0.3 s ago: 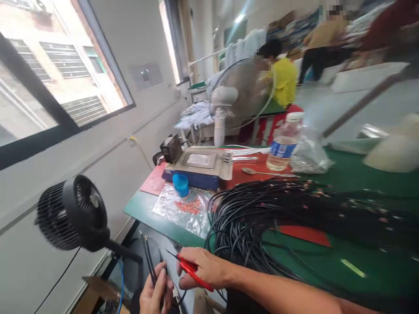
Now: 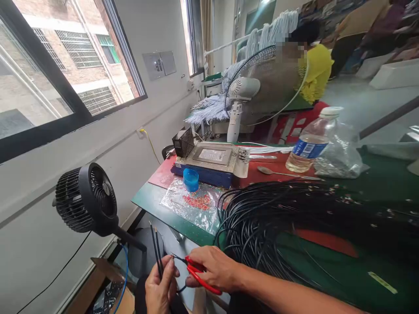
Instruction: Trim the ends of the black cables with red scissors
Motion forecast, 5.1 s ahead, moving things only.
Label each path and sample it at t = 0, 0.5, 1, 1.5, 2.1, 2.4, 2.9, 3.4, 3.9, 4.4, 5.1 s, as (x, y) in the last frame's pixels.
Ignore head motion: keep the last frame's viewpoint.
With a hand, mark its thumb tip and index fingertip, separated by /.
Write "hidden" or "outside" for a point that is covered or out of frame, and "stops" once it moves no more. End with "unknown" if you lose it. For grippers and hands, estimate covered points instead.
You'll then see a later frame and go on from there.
red scissors: (193, 267) (194, 265) (197, 262) (197, 256) (199, 250) (199, 249) (200, 246) (201, 251) (202, 249) (200, 247) (199, 252)
small bunch of black cables: (160, 264) (162, 263) (164, 264) (172, 264) (177, 264) (178, 263) (180, 261) (181, 262) (181, 262) (179, 261) (178, 261)
left hand: (171, 260)/(169, 256) (174, 258)/(171, 255) (176, 260)/(175, 257) (185, 265)/(185, 261) (188, 264)/(190, 269) (189, 265)/(190, 266) (188, 260)/(193, 268) (191, 263)/(194, 274) (192, 263)/(194, 271) (189, 260)/(191, 272) (185, 257)/(189, 264)
right hand: (188, 285)/(200, 276) (187, 276)/(207, 274) (189, 266)/(206, 275) (189, 265)/(200, 274) (190, 261)/(202, 272) (192, 260)/(205, 273) (191, 253)/(203, 272) (191, 259)/(205, 277) (193, 258)/(205, 275) (191, 256)/(203, 270) (189, 257)/(200, 272)

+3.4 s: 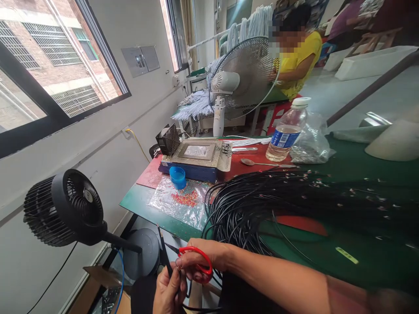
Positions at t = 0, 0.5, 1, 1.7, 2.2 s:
left hand: (177, 265)/(182, 274) (178, 265)/(182, 272) (175, 261)/(179, 273) (172, 259)/(177, 265) (172, 259)/(177, 268)
right hand: (176, 261)/(190, 277) (178, 260)/(190, 275) (177, 257)/(189, 270) (174, 259)/(187, 273) (175, 254)/(189, 266)

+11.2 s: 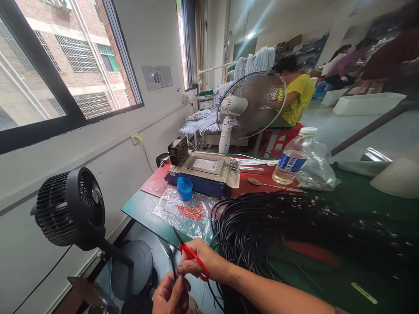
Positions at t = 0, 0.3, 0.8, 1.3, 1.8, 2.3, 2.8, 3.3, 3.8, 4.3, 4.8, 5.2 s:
red scissors: (188, 250) (182, 259) (183, 269) (186, 251) (188, 251) (189, 252) (188, 253) (188, 254) (188, 251) (189, 251) (187, 261) (189, 247)
small bunch of black cables: (174, 269) (152, 271) (152, 273) (169, 270) (170, 272) (170, 272) (169, 272) (168, 273) (170, 273) (169, 273) (171, 272) (173, 272)
left hand: (182, 276)/(184, 276) (162, 265)/(160, 262) (164, 265)/(160, 262) (177, 270)/(174, 264) (178, 271)/(178, 269) (178, 267)/(179, 274) (177, 267)/(180, 271) (175, 267)/(178, 266) (177, 268)/(180, 272) (176, 268)/(177, 269) unknown
right hand: (179, 270)/(188, 270) (175, 274)/(183, 270) (177, 283)/(196, 275) (178, 254)/(188, 270) (180, 258)/(193, 273) (182, 260)/(192, 275) (182, 260)/(192, 275) (180, 262)/(192, 275) (180, 256)/(190, 272) (179, 260)/(193, 270) (178, 276)/(193, 273) (179, 251)/(190, 265)

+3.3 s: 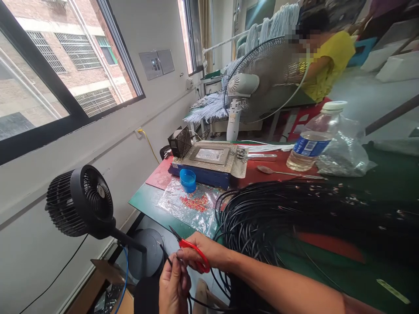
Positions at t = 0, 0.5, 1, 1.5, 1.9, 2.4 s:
right hand: (178, 253)/(192, 265) (179, 248)/(190, 262) (179, 250)/(193, 260) (178, 265)/(194, 263) (178, 243)/(191, 256) (179, 254)/(192, 261)

